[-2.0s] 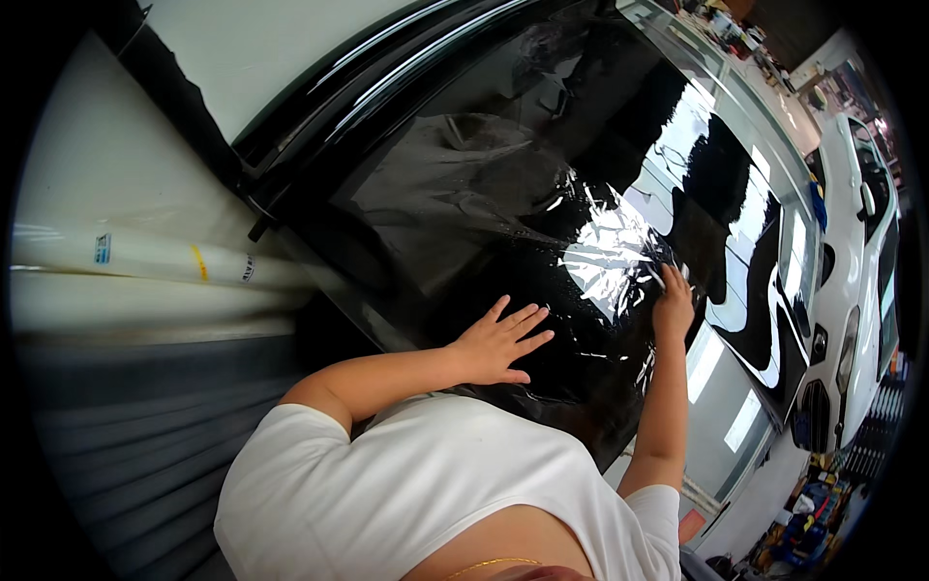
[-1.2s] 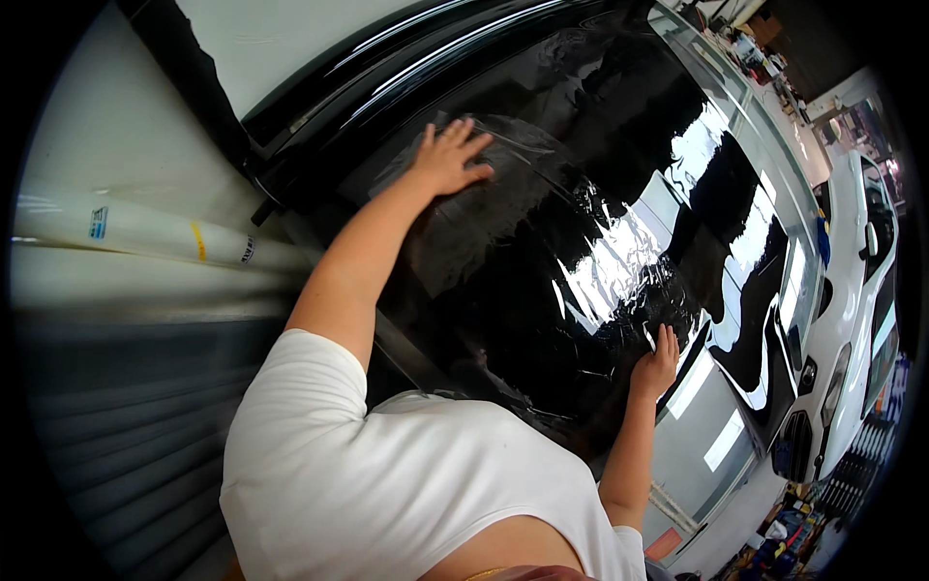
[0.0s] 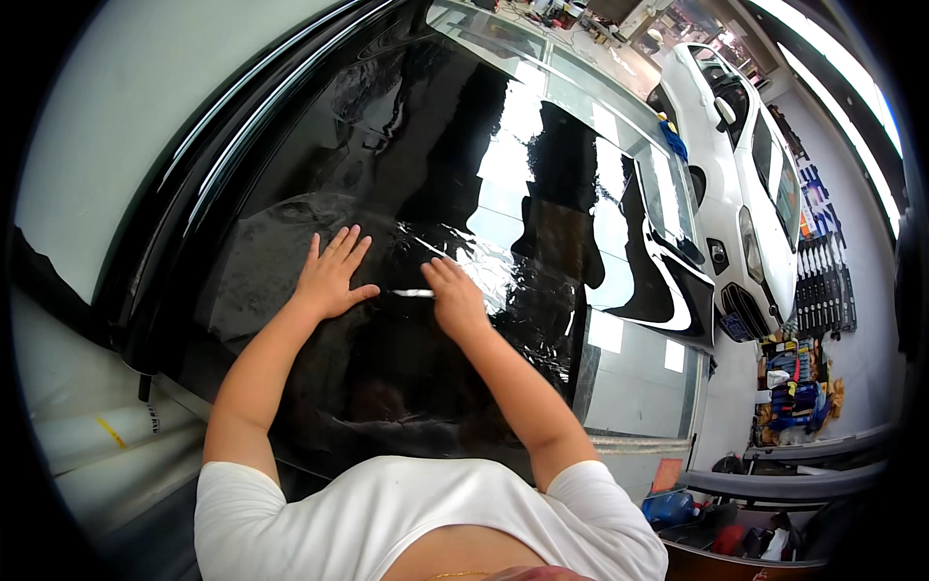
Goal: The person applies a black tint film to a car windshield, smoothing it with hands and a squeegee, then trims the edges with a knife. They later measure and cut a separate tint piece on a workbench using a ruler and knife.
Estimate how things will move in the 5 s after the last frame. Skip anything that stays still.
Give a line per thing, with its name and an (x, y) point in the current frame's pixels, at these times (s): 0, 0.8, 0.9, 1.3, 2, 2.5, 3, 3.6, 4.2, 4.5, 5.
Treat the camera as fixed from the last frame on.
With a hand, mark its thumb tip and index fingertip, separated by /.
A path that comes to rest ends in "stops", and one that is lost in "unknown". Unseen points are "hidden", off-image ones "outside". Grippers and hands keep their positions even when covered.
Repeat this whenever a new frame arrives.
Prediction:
slim silver utility knife: (414, 293) (538, 285) (499, 315) (513, 329) (542, 369) (547, 366) (541, 365) (512, 478) (584, 406) (601, 358) (623, 314)
left hand: (375, 290)/(364, 237) (376, 291)/(363, 235) (376, 291)/(364, 235) (375, 292)/(364, 234) (334, 303)/(315, 253) (246, 333)/(207, 304) (347, 408)/(330, 360) (376, 448)/(366, 400) (378, 446)/(368, 397) (375, 446)/(354, 391) (367, 452)/(348, 396)
right hand: (443, 289)/(428, 266) (553, 292)/(550, 265) (519, 311)/(506, 287) (537, 328)/(529, 303) (558, 376)/(553, 345) (561, 376)/(554, 346) (555, 370)/(551, 343) (532, 479)/(516, 455) (563, 418)/(564, 410) (604, 347)/(598, 350) (631, 306)/(629, 314)

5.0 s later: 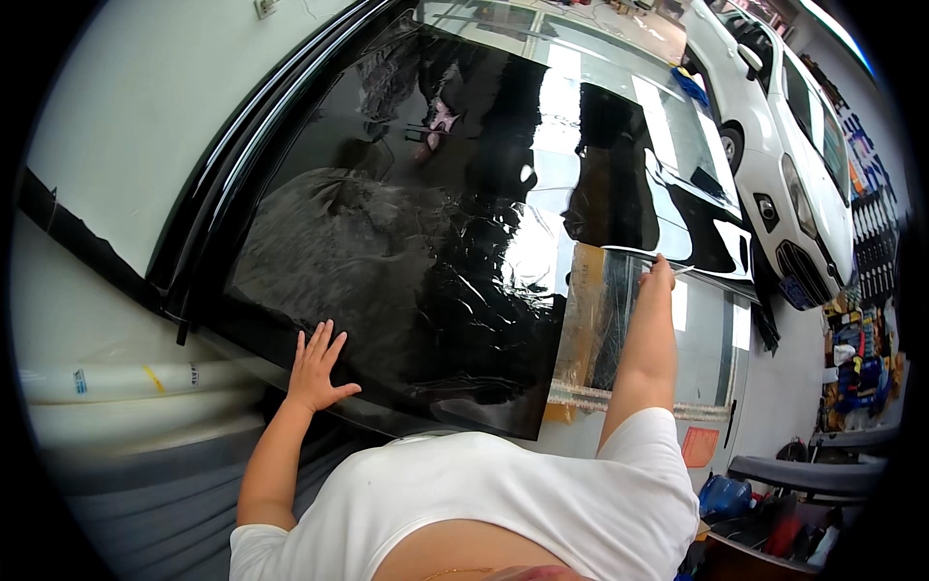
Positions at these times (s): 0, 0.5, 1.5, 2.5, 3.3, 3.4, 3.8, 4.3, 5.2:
slim silver utility knife: (647, 261) (665, 267) hidden (514, 210) (398, 150) (383, 136) (367, 87) (376, 76) (380, 74)
black tint film sheet: (457, 225) (464, 229) (451, 226) (393, 215) stops
right hand: (656, 251)/(654, 260) (675, 262)/(675, 263) (678, 258)/(687, 273) (510, 229)/(516, 220) (398, 157)/(405, 145) (385, 143)/(390, 130) (367, 91)/(372, 82) (376, 82)/(381, 72) (380, 79)/(384, 71)

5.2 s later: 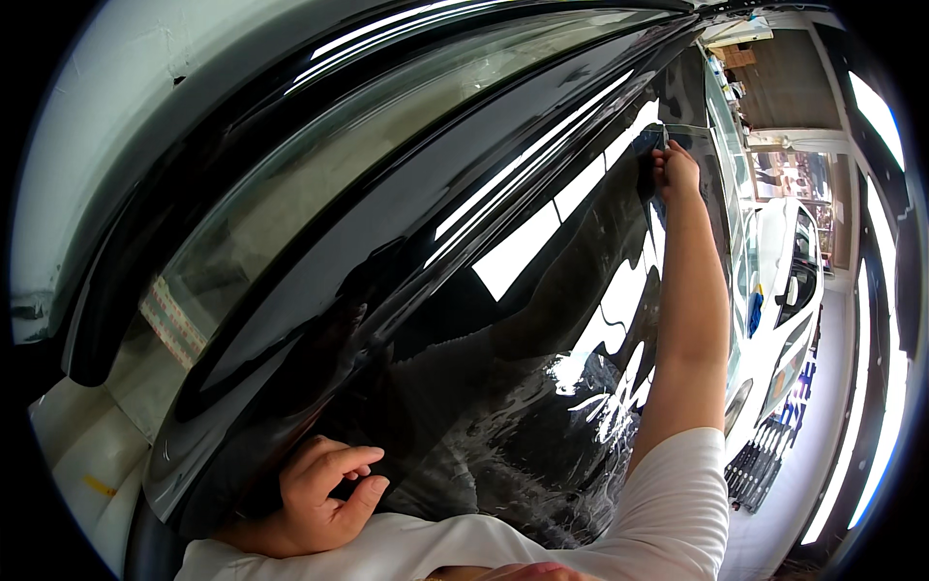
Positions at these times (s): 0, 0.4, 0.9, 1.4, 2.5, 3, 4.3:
slim silver utility knife: (665, 141) (664, 137) (664, 139) (660, 138) (633, 141) (629, 161) (632, 231)
left hand: (385, 480)/(377, 454) (381, 480)/(378, 454) (387, 481)/(380, 456) (388, 481)/(380, 455) (384, 479)/(378, 455) (383, 474)/(378, 451) (374, 445)/(371, 431)
right hand: (664, 151)/(667, 139) (665, 149)/(664, 134) (670, 152)/(667, 136) (667, 155)/(662, 137) (652, 168)/(637, 140) (656, 190)/(635, 164) (656, 267)/(643, 235)

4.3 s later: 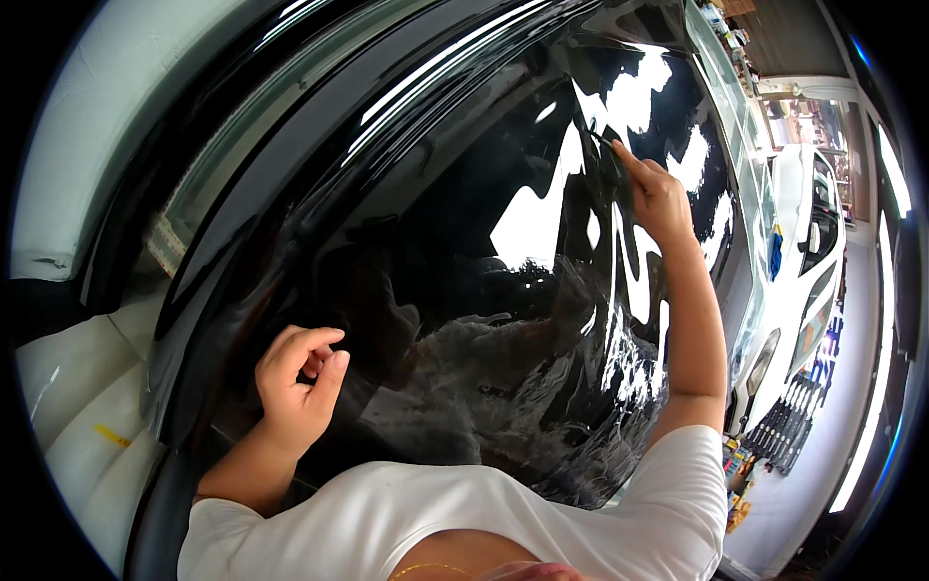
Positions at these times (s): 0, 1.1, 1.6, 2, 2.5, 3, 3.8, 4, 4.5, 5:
slim silver utility knife: (605, 142) (643, 242) (666, 304) (674, 330) (673, 328) (679, 349) (682, 360) (687, 361) (703, 363) (721, 352)
left hand: (342, 351)/(337, 336) (314, 311)/(310, 309) (279, 282)/(277, 282) (251, 252)/(246, 257) (253, 254)/(245, 260) (250, 254)/(243, 260) (249, 253)/(243, 259) (247, 253)/(241, 254) (199, 302)/(202, 289) (316, 465)/(270, 460)
right hand: (638, 178)/(616, 144) (658, 276)/(652, 247) (675, 331)/(674, 309) (682, 354)/(682, 335) (681, 352)/(681, 332) (687, 374)/(687, 356) (678, 386)/(683, 367) (680, 388)/(687, 368) (698, 382)/(704, 366) (715, 365)/(720, 353)

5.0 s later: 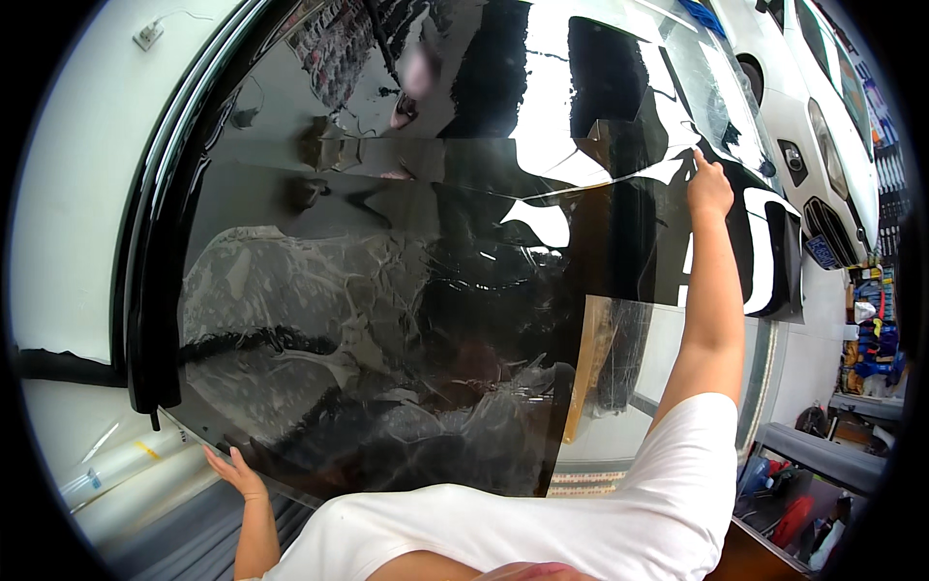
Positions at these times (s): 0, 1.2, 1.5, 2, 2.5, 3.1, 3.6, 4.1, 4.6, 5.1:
slim silver utility knife: (694, 150) (710, 152) (712, 151) (729, 174) (637, 280) (414, 342) (226, 401) (210, 416) (209, 410) (204, 380)
left hand: (229, 448)/(203, 443) (227, 447)/(205, 442) (227, 447)/(206, 442) (229, 447)/(208, 444) (243, 438)/(216, 437) (260, 434)/(226, 433) (225, 427)/(194, 419) (232, 425)/(198, 412) stops
right hand: (701, 173)/(696, 153) (721, 174)/(712, 153) (725, 173)/(719, 156) (721, 196)/(735, 180) (647, 318)/(648, 287) (431, 373)/(426, 343) (238, 402)/(226, 396) (209, 395)/(199, 404) (205, 384)/(199, 395) (200, 355)/(192, 368)

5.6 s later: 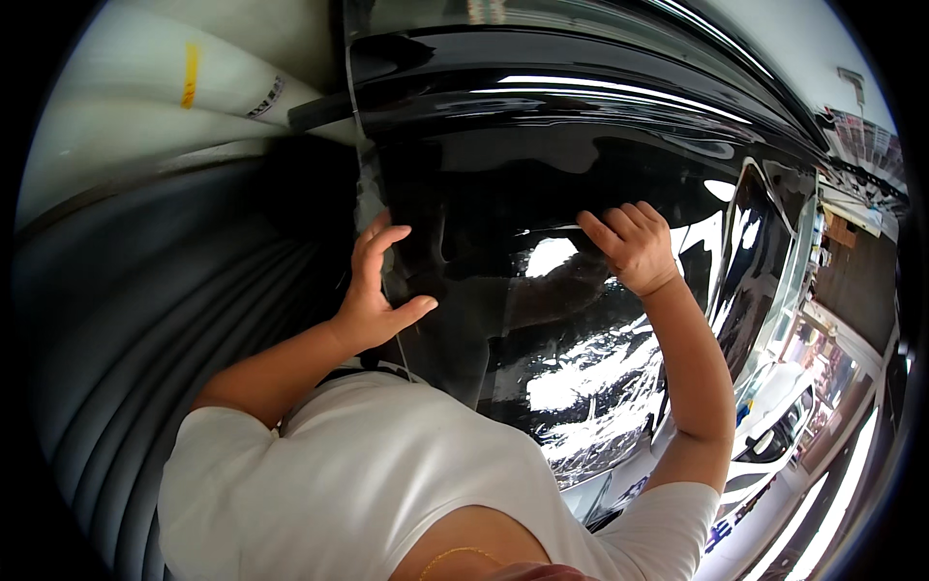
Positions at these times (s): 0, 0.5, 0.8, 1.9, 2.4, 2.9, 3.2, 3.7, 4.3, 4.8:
slim silver utility knife: (566, 227) (618, 210) (651, 208) (681, 239) stops
left hand: (424, 299)/(404, 229) (418, 300)/(396, 229) (413, 300)/(389, 228) (401, 295)/(374, 221) stops
right hand: (605, 231)/(585, 215) (651, 220)/(636, 204) (677, 221)/(666, 205) (692, 273)/(695, 250) (677, 279)/(686, 250) (679, 279)/(690, 248) (680, 281)/(690, 252) stops

